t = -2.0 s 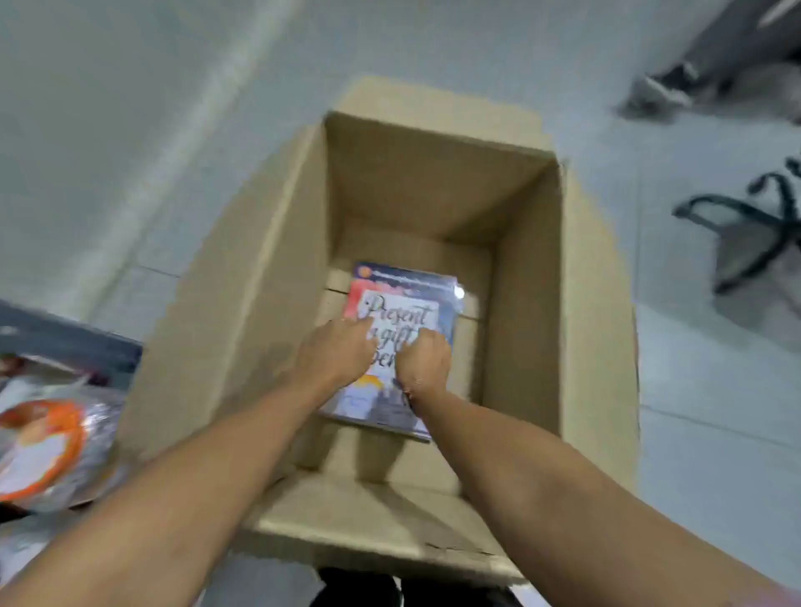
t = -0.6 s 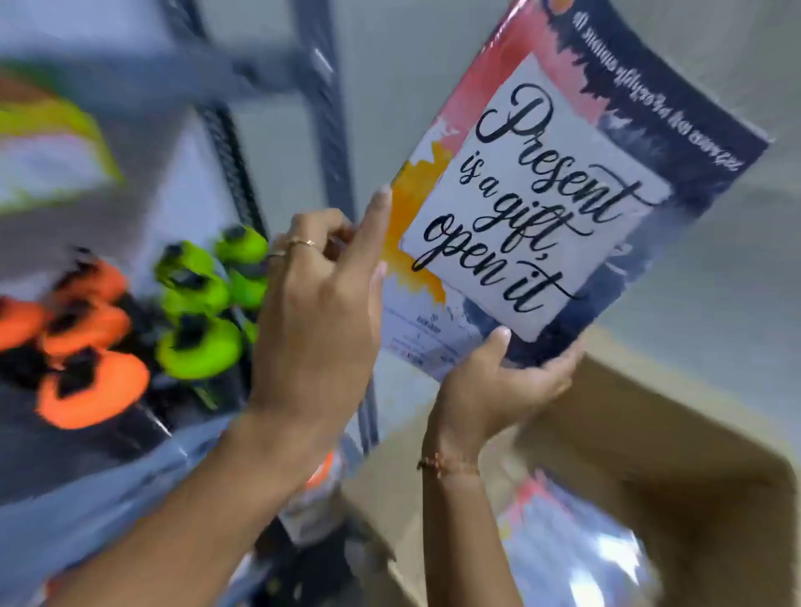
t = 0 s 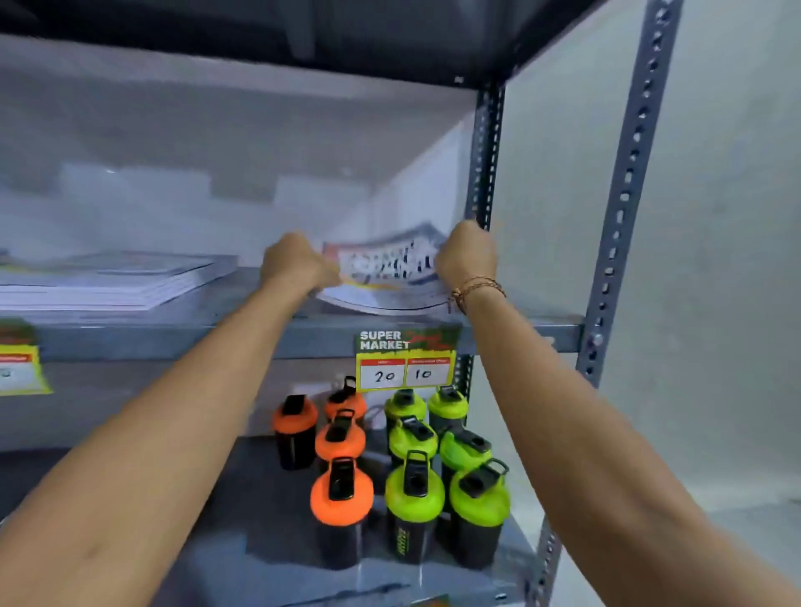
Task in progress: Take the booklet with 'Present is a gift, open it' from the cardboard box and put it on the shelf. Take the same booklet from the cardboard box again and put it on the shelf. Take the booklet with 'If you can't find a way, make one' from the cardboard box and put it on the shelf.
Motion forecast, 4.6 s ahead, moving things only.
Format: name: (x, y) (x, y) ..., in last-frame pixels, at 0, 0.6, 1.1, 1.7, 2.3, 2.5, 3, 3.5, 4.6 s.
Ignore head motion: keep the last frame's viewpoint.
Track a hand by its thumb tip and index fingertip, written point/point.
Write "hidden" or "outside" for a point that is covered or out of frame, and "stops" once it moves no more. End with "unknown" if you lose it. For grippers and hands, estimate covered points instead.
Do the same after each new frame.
'Present is a gift, open it' booklet: outside outside outside outside outside outside (410, 230) (370, 284) hidden
left hand: (344, 279)/(316, 268) outside outside outside outside outside (355, 276)/(325, 255) (339, 292)/(312, 291) outside
right hand: (458, 252)/(455, 251) outside outside outside outside outside (499, 254)/(494, 238) (441, 264)/(443, 270) outside

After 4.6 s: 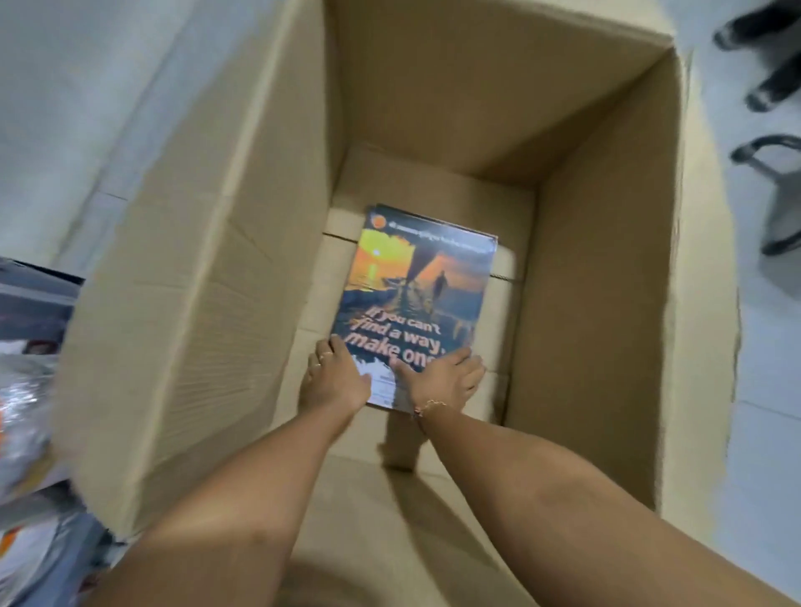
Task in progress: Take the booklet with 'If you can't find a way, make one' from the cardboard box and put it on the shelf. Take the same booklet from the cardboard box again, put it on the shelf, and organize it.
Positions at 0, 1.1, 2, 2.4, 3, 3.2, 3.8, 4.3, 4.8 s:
'If you can't find a way, make one' booklet: hidden (307, 600) (307, 600) (307, 600) (422, 314) (428, 317) hidden hidden hidden
right hand: (396, 358)/(471, 351) (294, 281)/(515, 191) unknown

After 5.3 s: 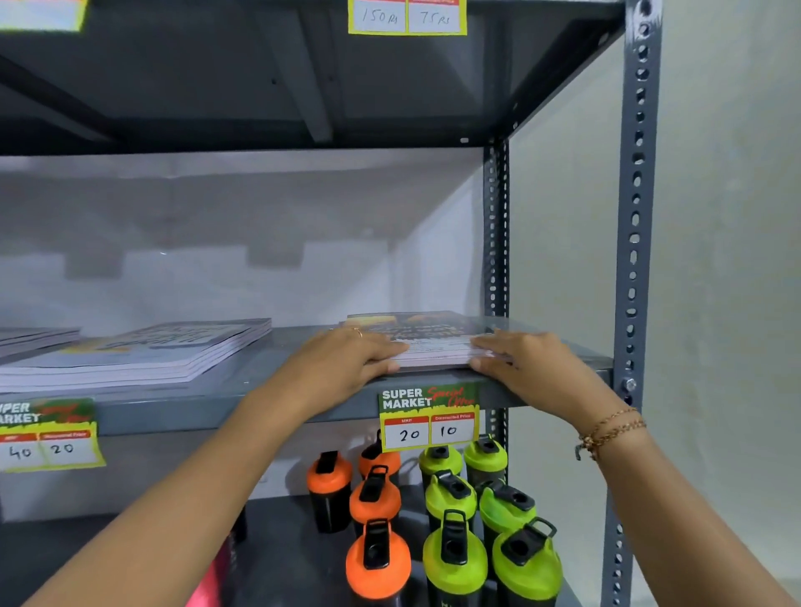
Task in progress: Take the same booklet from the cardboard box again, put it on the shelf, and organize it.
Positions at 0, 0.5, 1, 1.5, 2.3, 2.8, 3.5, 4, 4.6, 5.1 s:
'If you can't find a way, make one' booklet: (419, 332) (409, 330) (401, 331) (414, 334) (405, 332) stops
left hand: (401, 359)/(411, 335) (390, 355)/(397, 332) (362, 369)/(350, 323) (364, 372)/(344, 335) (357, 364)/(338, 333) (359, 355)/(347, 340) (355, 354)/(342, 340) (350, 362)/(340, 339) stops
right hand: (468, 357)/(467, 336) (464, 351)/(465, 334) (482, 348)/(486, 332) (486, 349)/(497, 331) (492, 342)/(494, 333) (497, 341)/(494, 343) (490, 342)/(496, 335) (490, 347)/(499, 333) (504, 355)/(501, 346) (497, 348)/(498, 338)

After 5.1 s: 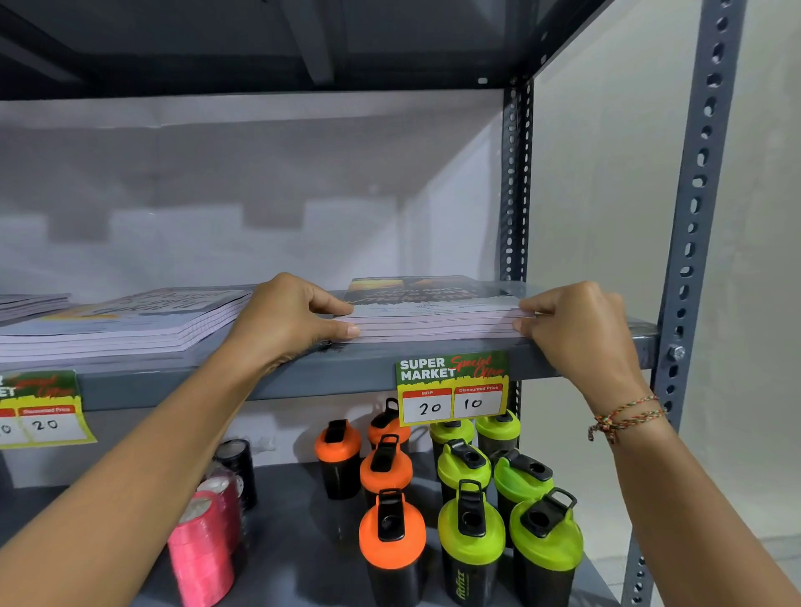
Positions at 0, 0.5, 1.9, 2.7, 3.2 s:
left hand: (361, 330)/(350, 305) (360, 330)/(351, 305) (362, 327)/(349, 300) (427, 328)/(445, 291) (420, 330)/(446, 299)
right hand: (527, 312)/(527, 302) (529, 322)/(531, 302) (522, 327)/(529, 304) (458, 323)/(439, 299) (456, 329)/(438, 305)

